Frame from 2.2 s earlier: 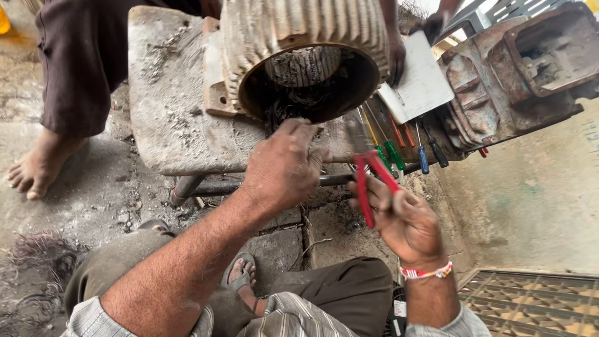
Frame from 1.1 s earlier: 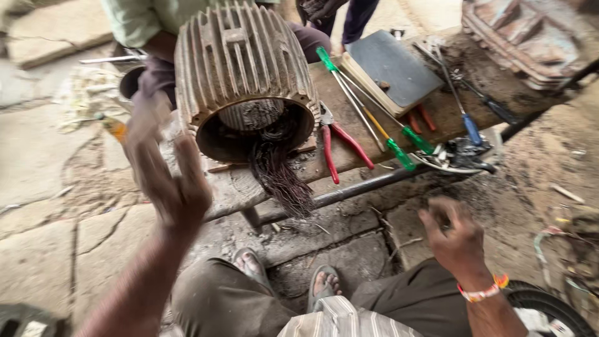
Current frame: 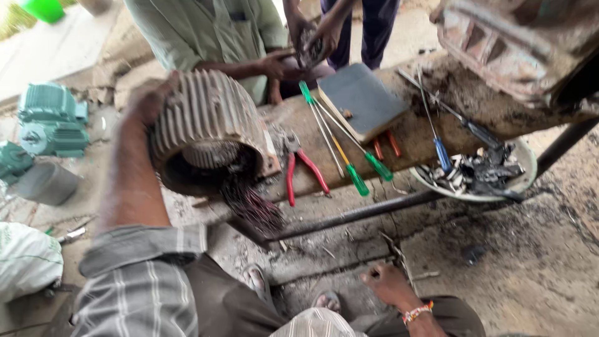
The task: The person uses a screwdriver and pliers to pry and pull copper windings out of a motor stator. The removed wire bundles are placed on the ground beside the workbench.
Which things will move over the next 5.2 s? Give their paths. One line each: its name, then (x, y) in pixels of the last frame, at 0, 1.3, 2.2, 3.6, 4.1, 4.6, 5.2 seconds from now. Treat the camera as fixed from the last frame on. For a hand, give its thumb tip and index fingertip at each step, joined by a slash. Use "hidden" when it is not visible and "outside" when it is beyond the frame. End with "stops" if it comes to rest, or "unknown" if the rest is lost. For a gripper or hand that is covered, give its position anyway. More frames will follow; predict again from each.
loose coil of copper wire: hidden hidden outside outside outside (106, 328) (77, 319)
compact bundle of copper wire: hidden hidden (158, 336) (158, 336) (158, 336) (149, 313) (104, 309)
left hand: (177, 70)/(168, 83) (165, 79)/(164, 77) (308, 201)/(300, 181) outside outside (201, 310)/(174, 326) (194, 317)/(190, 317)
right hand: (361, 278)/(369, 276) (375, 281)/(388, 282) (396, 279)/(412, 270) (396, 268)/(410, 261) (401, 267)/(415, 260) (399, 264)/(411, 257) (400, 262)/(410, 251)

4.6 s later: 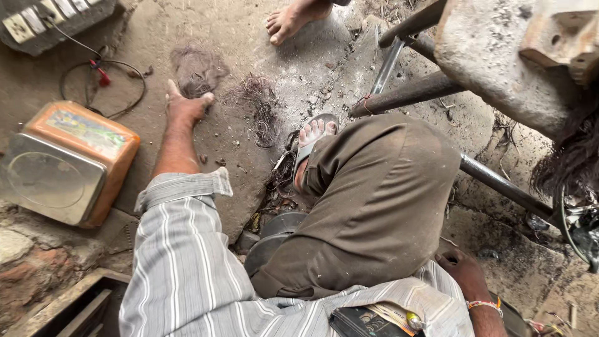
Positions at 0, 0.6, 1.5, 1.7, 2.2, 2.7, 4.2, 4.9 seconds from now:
loose coil of copper wire: (195, 73) (204, 28) (204, 28) (204, 28) (204, 28) (204, 28) hidden hidden
compact bundle of copper wire: (200, 70) (211, 35) (211, 35) (211, 35) (211, 35) (211, 35) hidden hidden
tangled clump of copper wire: (258, 107) (258, 107) (271, 120) (271, 124) (276, 119) stops
left hand: (213, 98)/(162, 78) (191, 91)/(185, 84) (274, 147)/(264, 113) (269, 133)/(265, 115) (273, 130)/(238, 114) (291, 168)/(255, 163) outside outside
right hand: (434, 255)/(441, 256) (437, 256)/(446, 253) (433, 253)/(442, 253) (433, 253)/(441, 251) (434, 251)/(441, 250) (429, 253)/(436, 253) (408, 252)/(414, 256) (405, 242)/(412, 245)

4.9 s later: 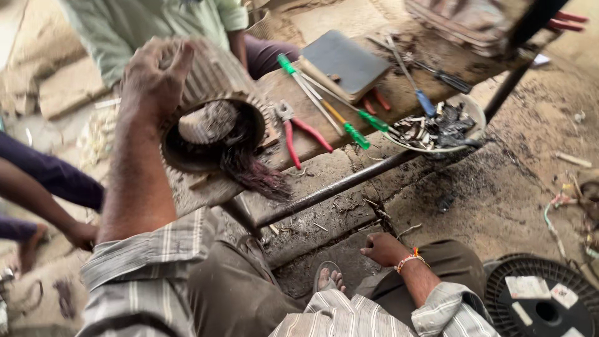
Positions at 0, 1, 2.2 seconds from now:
long screwdriver with green handle and yellow sleeve: (335, 114) (335, 114) (321, 151)
left hand: (193, 46)/(170, 40) (150, 99)/(160, 97) (186, 113)/(182, 101)
right hand: (360, 252)/(370, 245) (362, 149)/(375, 130) (373, 168)/(381, 160)

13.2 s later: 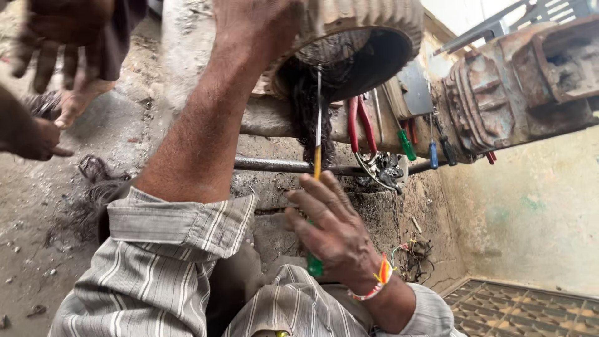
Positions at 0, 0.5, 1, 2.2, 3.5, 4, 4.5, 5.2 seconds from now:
long screwdriver with green handle and yellow sleeve: (317, 167) (374, 136) (354, 111) (401, 147) (378, 126) stops
right hand: (291, 220)/(289, 213) (381, 162)/(374, 148) (354, 121)/(350, 117) (424, 183)/(404, 175) (282, 217)/(287, 215) (278, 217)/(283, 214) (280, 228)/(288, 224) (346, 153)/(365, 141)

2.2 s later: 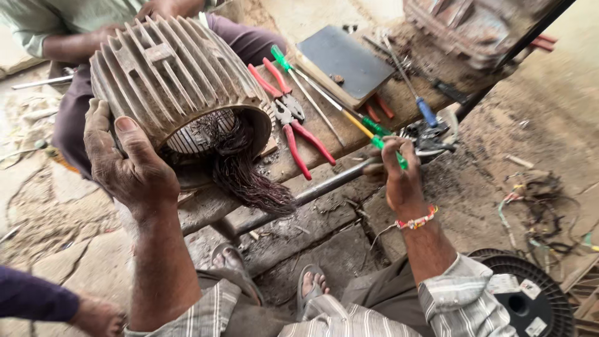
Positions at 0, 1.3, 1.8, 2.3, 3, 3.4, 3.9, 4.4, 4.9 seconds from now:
red-handled pliers: (296, 134) (296, 134) (296, 134) (296, 134) (296, 134) (298, 126) (277, 164) (224, 145) (251, 148)
long screwdriver with green handle and yellow sleeve: (356, 122) (334, 114) stops
left hand: (121, 124)/(101, 95) (74, 132)/(75, 100) (79, 127)/(76, 99) (111, 114)/(99, 93) (167, 139)/(175, 145) (262, 155)/(252, 149) (273, 155)/(266, 169) (252, 134)/(258, 148) (248, 163)/(246, 173)
right hand: (387, 144)/(384, 140) (328, 235)/(335, 229) (325, 237)/(333, 229) (336, 244)/(345, 234) (308, 165)/(319, 142) (317, 152)/(319, 139) (334, 196)/(302, 184) (261, 154)/(244, 148) (276, 173)/(270, 158)

